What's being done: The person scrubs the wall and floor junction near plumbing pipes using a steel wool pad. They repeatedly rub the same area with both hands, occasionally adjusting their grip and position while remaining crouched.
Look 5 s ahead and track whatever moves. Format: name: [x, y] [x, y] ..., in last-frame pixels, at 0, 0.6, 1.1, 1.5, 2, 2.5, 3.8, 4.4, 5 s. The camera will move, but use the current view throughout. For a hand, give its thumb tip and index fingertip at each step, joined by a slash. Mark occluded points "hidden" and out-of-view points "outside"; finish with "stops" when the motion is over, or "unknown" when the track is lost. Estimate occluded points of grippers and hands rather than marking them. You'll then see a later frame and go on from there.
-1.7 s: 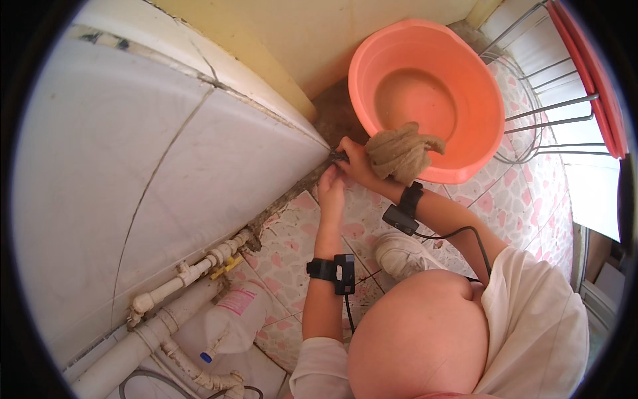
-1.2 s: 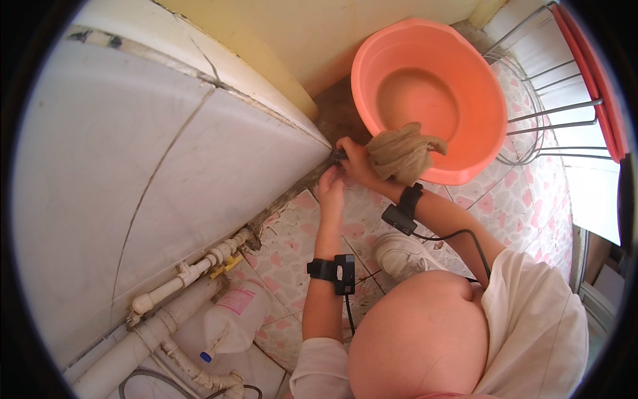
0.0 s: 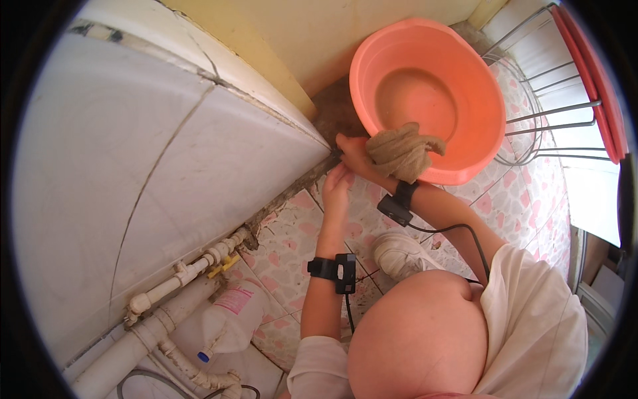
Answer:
steel wool pad: [337, 154] [335, 156] [341, 152] [342, 158] [339, 156] [339, 154] [340, 153] [336, 172] [338, 175]
left hand: [347, 174]/[344, 162] [341, 180]/[339, 165] [337, 184]/[334, 170] [337, 185]/[334, 171] [339, 186]/[339, 173] [338, 184]/[339, 173] [340, 185]/[341, 174] [329, 179]/[323, 177] [330, 181]/[321, 174]
right hand: [342, 156]/[342, 147] [338, 160]/[340, 151] [341, 156]/[340, 146] [339, 169]/[339, 158] [337, 157]/[337, 149] [341, 153]/[341, 149] [334, 155]/[341, 148] [340, 175]/[343, 163] [336, 181]/[335, 172]

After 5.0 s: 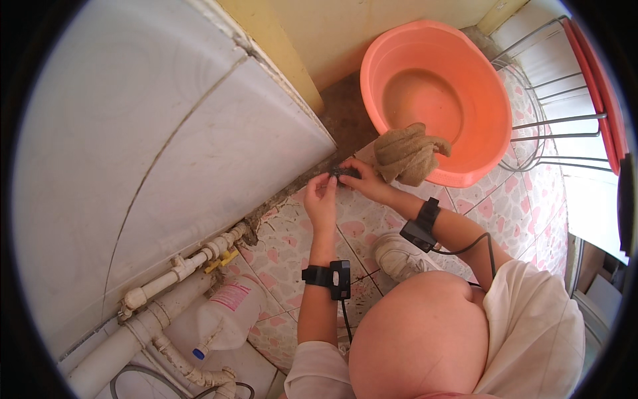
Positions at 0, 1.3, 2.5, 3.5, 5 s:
steel wool pad: [342, 173] [336, 178] [340, 156] [344, 154] [347, 150]
left hand: [334, 179]/[325, 171] [339, 181]/[329, 176] [337, 183]/[337, 172] [344, 180]/[344, 170] [344, 181]/[344, 169]
right hand: [339, 179]/[339, 169] [330, 186]/[335, 167] [342, 160]/[340, 147] [345, 159]/[346, 149] [345, 152]/[347, 145]

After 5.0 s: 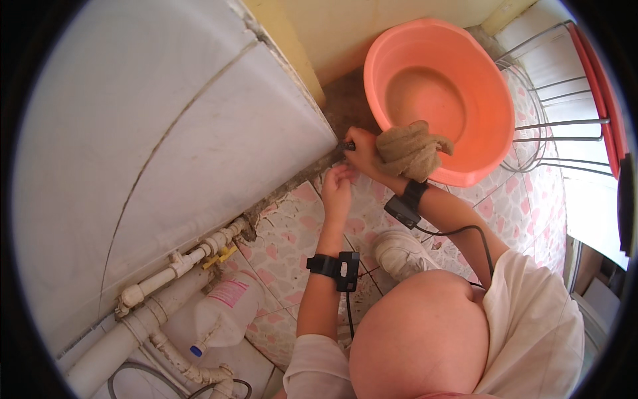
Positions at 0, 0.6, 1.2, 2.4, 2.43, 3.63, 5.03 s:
steel wool pad: [348, 147] [349, 145] [346, 145] [347, 152] [346, 154] [340, 141] [313, 163]
left hand: [345, 178]/[345, 166] [345, 180]/[346, 167] [349, 181]/[350, 170] [341, 188]/[340, 178] [340, 188]/[340, 179] [340, 149]/[330, 151] [303, 168]/[303, 170]
right hand: [346, 149]/[348, 141] [346, 148]/[348, 139] [346, 147]/[346, 138] [345, 156]/[347, 149] [343, 157]/[345, 149] [350, 145]/[352, 130] [326, 168]/[323, 155]

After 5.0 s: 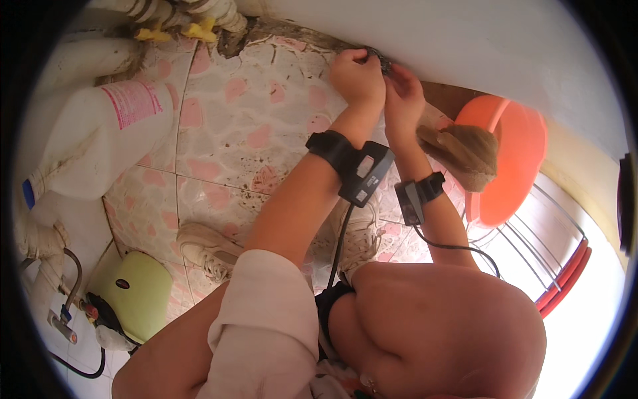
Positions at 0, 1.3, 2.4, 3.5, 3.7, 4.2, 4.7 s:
steel wool pad: [380, 62] [395, 72] [407, 77] [408, 75] [413, 75] [413, 80] [412, 81]
left hand: [368, 54]/[363, 55] [388, 64]/[380, 63] [402, 72]/[394, 66] [403, 65]/[395, 61] [402, 67]/[396, 62] [411, 70]/[405, 65] [408, 76]/[401, 71]
right hand: [384, 79]/[393, 68] [408, 107]/[415, 88] [425, 120]/[426, 104] [422, 111]/[421, 89] [418, 108]/[417, 89] [417, 113]/[415, 99] [419, 111]/[417, 95]

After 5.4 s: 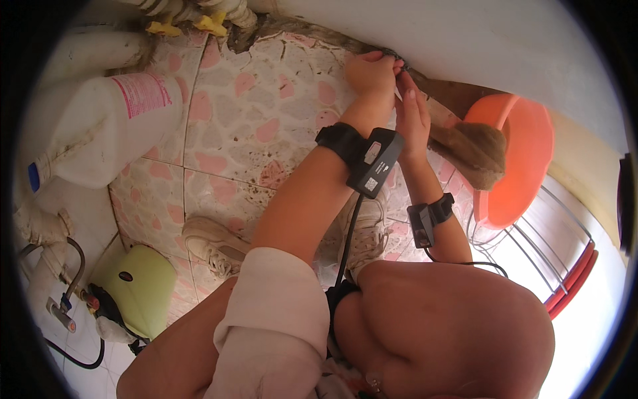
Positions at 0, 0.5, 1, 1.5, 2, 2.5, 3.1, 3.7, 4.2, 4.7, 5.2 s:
steel wool pad: [395, 60] [445, 81] [434, 81] [447, 82] [380, 47] [374, 47] [385, 45] [374, 46] [384, 48] [406, 49] [379, 47]
left hand: [388, 56]/[379, 54] [442, 82]/[435, 79] [435, 77]/[427, 74] [438, 80]/[433, 75] [369, 38]/[362, 36] [367, 38]/[364, 36] [377, 44]/[374, 43] [373, 41]/[371, 40] [374, 42]/[371, 41] [403, 34]/[400, 32] [368, 35]/[365, 34]
right hand: [412, 92]/[405, 74] [452, 117]/[448, 94] [449, 115]/[440, 91] [449, 120]/[441, 94] [407, 94]/[396, 63] [406, 95]/[399, 76] [386, 57]/[371, 55] [386, 57]/[376, 53] [397, 65]/[377, 53] [417, 73]/[410, 55] [381, 67]/[381, 54]

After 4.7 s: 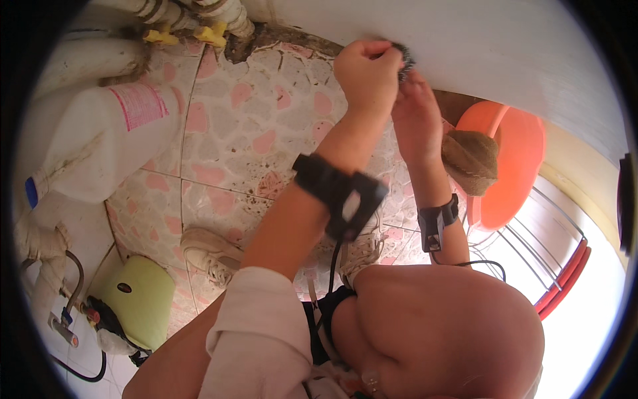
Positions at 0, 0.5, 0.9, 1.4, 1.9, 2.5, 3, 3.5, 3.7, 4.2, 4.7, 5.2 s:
steel wool pad: [403, 61] [375, 57] [349, 50] [347, 50] [303, 31] [330, 14] [366, 40] [288, 104] [264, 117] [314, 92] [340, 108] [400, 172]
left hand: [400, 46]/[397, 44] [365, 46]/[361, 45] [340, 41]/[336, 40] [329, 36]/[324, 35] [300, 22]/[295, 21] [326, 5]/[320, 5] [360, 38]/[354, 34] [292, 132]/[281, 112] [212, 175]/[218, 139] unknown
right hand: [413, 85]/[406, 66] [378, 78]/[376, 64] [359, 71]/[352, 55] [368, 73]/[354, 57] [362, 84]/[350, 65] [354, 94]/[342, 76] [361, 83]/[348, 66] [307, 108]/[297, 63] [273, 136]/[267, 86] [327, 104]/[318, 76] [344, 126]/[344, 94] [419, 194]/[403, 159]

